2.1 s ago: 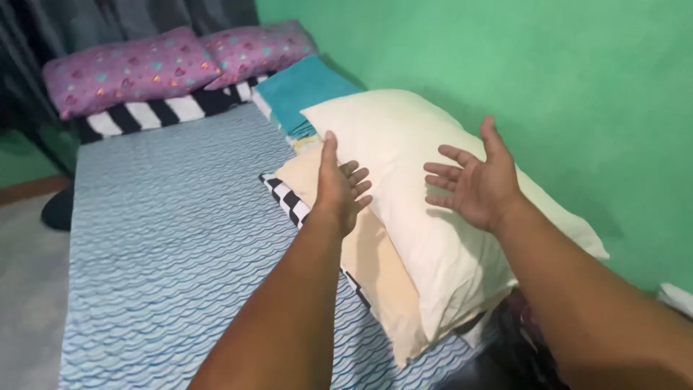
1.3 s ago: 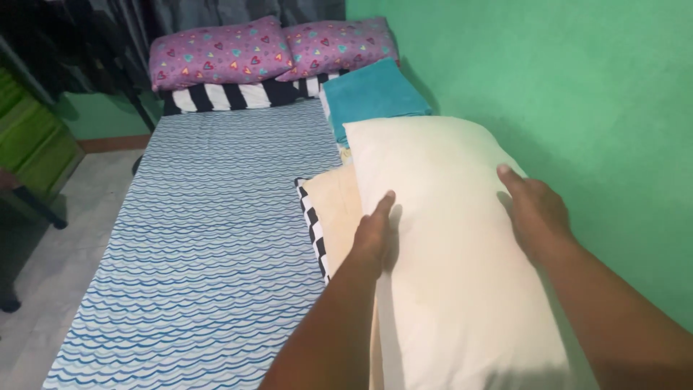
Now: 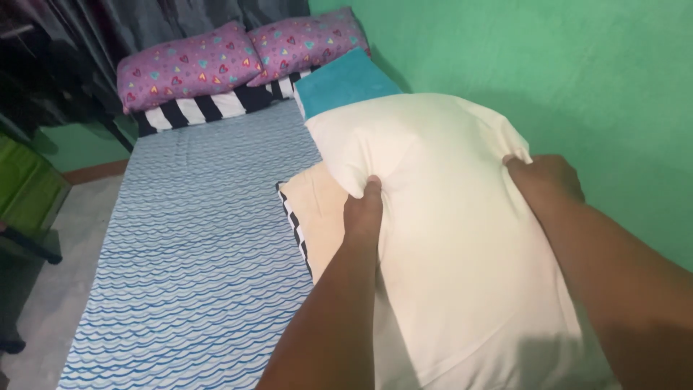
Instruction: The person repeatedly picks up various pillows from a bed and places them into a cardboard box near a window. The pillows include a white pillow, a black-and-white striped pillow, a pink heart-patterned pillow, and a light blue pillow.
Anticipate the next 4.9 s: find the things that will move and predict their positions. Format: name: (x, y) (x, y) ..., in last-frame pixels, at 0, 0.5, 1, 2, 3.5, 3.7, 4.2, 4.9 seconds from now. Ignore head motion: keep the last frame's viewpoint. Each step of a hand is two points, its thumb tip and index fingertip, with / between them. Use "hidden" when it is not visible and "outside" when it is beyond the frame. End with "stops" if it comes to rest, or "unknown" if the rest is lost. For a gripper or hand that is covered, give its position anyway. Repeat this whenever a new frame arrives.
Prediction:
white pillow: (460, 249) (586, 331) hidden hidden hidden hidden hidden hidden
left hand: (374, 179)/(363, 180) (380, 160)/(375, 158) (545, 228)/(496, 200) unknown
right hand: (507, 161)/(528, 172) (628, 94)/(646, 106) outside unknown

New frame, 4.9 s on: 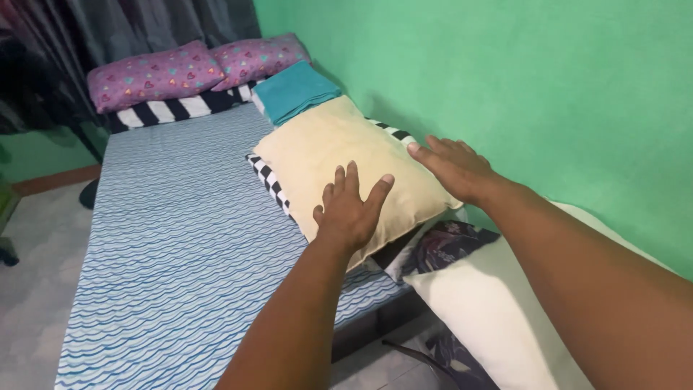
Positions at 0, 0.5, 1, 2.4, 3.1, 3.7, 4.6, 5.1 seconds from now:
stained beige pillow: (352, 168) (352, 168) (352, 168) (339, 175) (343, 165) (352, 120) (477, 169) (586, 232)
left hand: (391, 182)/(349, 163) (337, 164)/(304, 160) (258, 142)/(267, 165) (276, 157)/(289, 167) (282, 148)/(280, 152) (245, 94)/(242, 95) (247, 45)/(242, 52) (321, 66)/(325, 72)
right hand: (413, 149)/(433, 138) (375, 128)/(384, 128) (385, 93)/(379, 119) (376, 141)/(382, 157) (371, 136)/(391, 143) (380, 76)/(406, 79) (553, 14)/(589, 17) (686, 31)/outside

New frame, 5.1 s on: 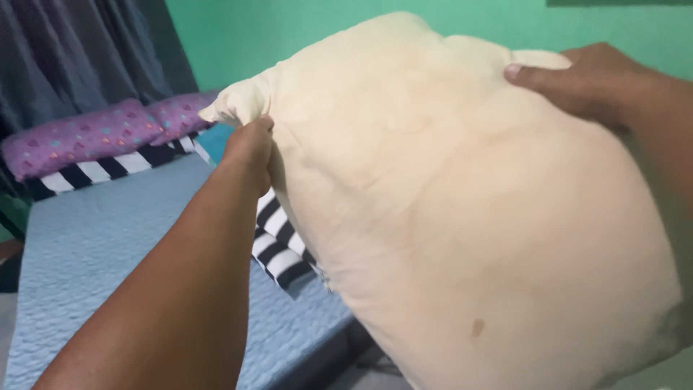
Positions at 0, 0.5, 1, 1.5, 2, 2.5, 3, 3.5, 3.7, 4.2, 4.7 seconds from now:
stained beige pillow: (466, 206) (525, 246) (553, 298) (563, 319) (554, 320) (527, 309) stops
left hand: (268, 115)/(271, 120) (319, 160)/(321, 172) (360, 215)/(355, 230) (376, 255)/(345, 249) (372, 262)/(348, 258) (360, 220)/(316, 223) (296, 185)/(291, 199) (251, 183)/(256, 197) (214, 189)/(235, 197) (184, 186)/(197, 203) (205, 180)/(210, 194)
right hand: (505, 76)/(547, 79) (550, 101)/(594, 88) (562, 158)/(603, 148) (549, 196)/(592, 194) (537, 214)/(565, 220) (523, 174)/(541, 174) (577, 97)/(522, 143) (515, 95)/(465, 144) (467, 100)/(426, 148) (371, 108)/(352, 149) (328, 122)/(325, 154)

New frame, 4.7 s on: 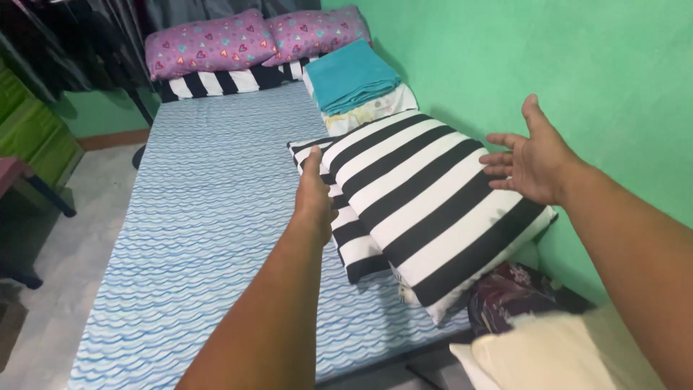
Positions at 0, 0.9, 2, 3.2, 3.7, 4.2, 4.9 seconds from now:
black-and-white striped pillow: (433, 206) (433, 206) (435, 205) (513, 139) outside outside hidden
left hand: (315, 149)/(314, 160) (351, 161)/(350, 181) (367, 179)/(360, 185) (336, 57)/(328, 51) outside outside outside/(639, 99)
right hand: (532, 95)/(489, 140) (474, 142)/(484, 160) (494, 180)/(524, 180) (648, 19)/(669, 38) outside unknown

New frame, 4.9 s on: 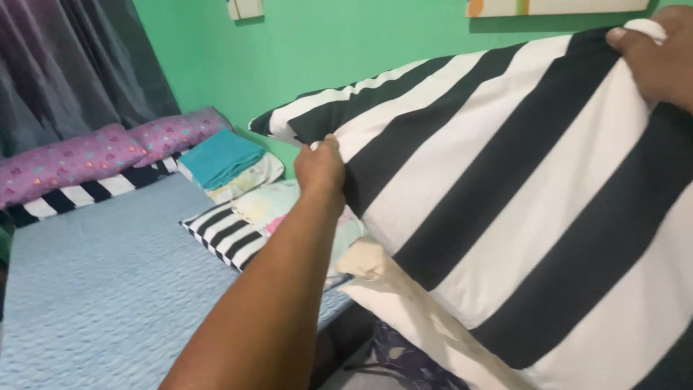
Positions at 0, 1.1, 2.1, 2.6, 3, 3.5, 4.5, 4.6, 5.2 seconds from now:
black-and-white striped pillow: (531, 206) (524, 247) (526, 269) (512, 240) (512, 240) (512, 240) (512, 240) (512, 240) hidden
left hand: (331, 136)/(310, 145) (377, 215)/(342, 196) (387, 209)/(364, 194) (372, 170)/(349, 158) (322, 154)/(301, 143) (245, 149)/(228, 141) (206, 146)/(212, 163) (209, 148)/(217, 165) (242, 174)/(247, 190)
right hand: (614, 35)/(624, 49) (580, 162)/(605, 164) (549, 174)/(589, 158) (534, 120)/(569, 118) (482, 104)/(511, 108) (379, 91)/(410, 95) (348, 90)/(344, 122) (347, 95)/(344, 126) (351, 143)/(352, 170)

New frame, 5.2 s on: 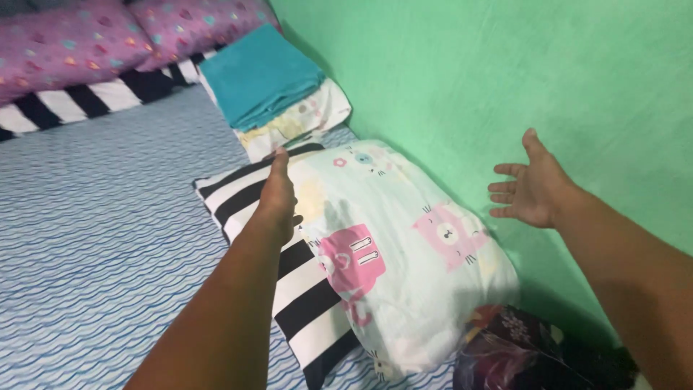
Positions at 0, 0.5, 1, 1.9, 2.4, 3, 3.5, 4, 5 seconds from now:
light blue cartoon cat pillow: (395, 249) (395, 249) (400, 242) (401, 241) (372, 233) (319, 241) (160, 322) outside outside
left hand: (283, 153)/(286, 172) (306, 177)/(309, 192) (317, 193)/(302, 213) (315, 187)/(316, 201) (256, 155)/(260, 171) (78, 133)/(96, 149) outside unknown
right hand: (531, 128)/(497, 172) (491, 174)/(477, 206) (466, 213)/(476, 230) (463, 227)/(477, 238) (434, 204)/(445, 215) (392, 165)/(403, 170) (242, 184)/(262, 187) outside/(36, 252) outside

